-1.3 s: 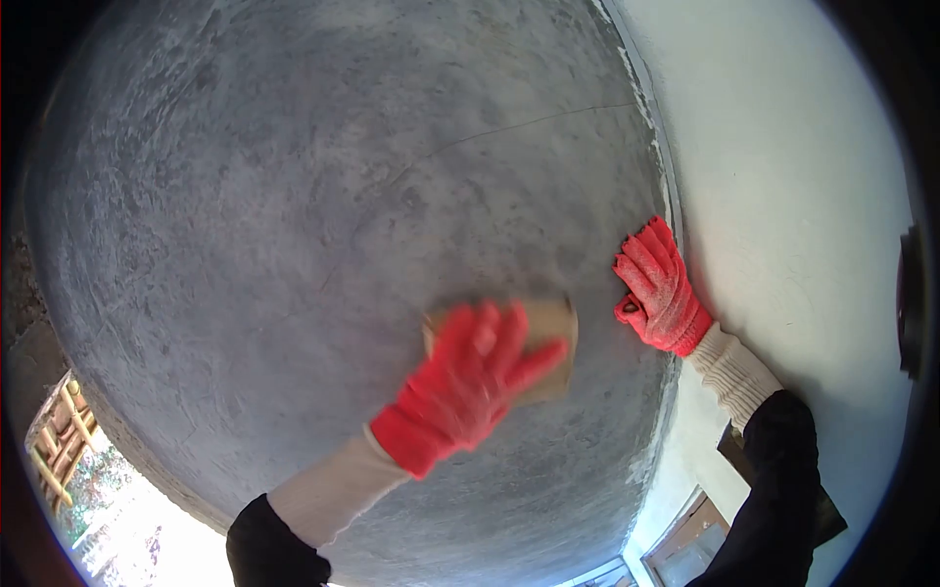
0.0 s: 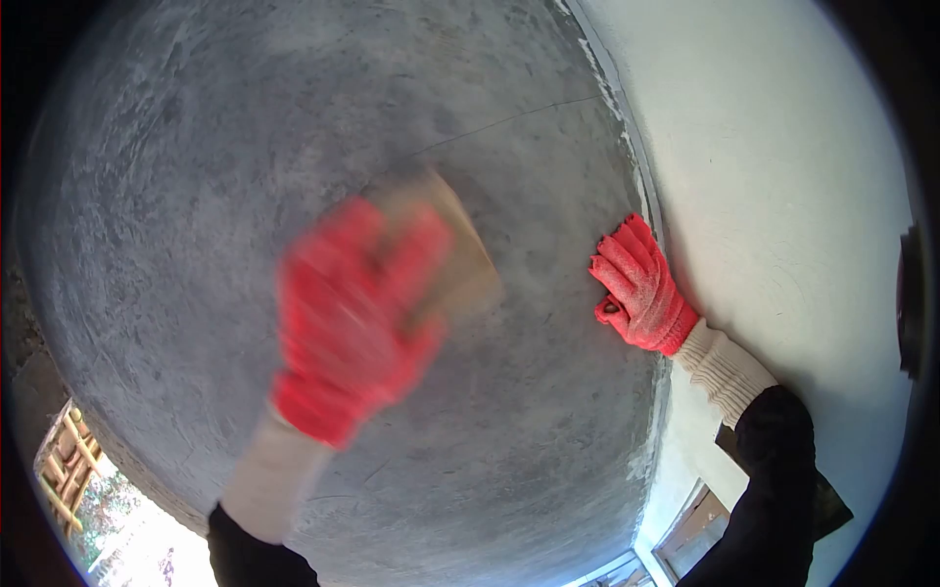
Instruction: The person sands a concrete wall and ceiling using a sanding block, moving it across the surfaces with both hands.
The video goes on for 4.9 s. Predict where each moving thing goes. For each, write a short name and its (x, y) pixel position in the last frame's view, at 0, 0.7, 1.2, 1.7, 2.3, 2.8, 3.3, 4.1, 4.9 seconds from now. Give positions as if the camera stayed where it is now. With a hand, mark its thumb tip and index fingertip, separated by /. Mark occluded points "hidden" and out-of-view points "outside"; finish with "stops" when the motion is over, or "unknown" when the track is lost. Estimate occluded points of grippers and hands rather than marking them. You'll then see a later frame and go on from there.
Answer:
brown sandpaper block: (423, 252) (269, 107) (316, 162) (439, 253) (348, 154) (355, 182) (328, 178) (414, 218) (478, 300)
left hand: (429, 311)/(437, 224) (318, 147)/(274, 63) (343, 201)/(297, 109) (441, 308)/(455, 223) (366, 195)/(329, 103) (372, 234)/(340, 136) (348, 225)/(308, 130) (423, 270)/(412, 184) (497, 353)/(507, 273)
right hand: (605, 306)/(593, 263) (605, 306)/(594, 264) (605, 310)/(593, 263) (603, 310)/(594, 263) (602, 313)/(592, 265) (601, 310)/(594, 265) (603, 310)/(593, 266) (605, 312)/(592, 267) (485, 361)/(476, 250)

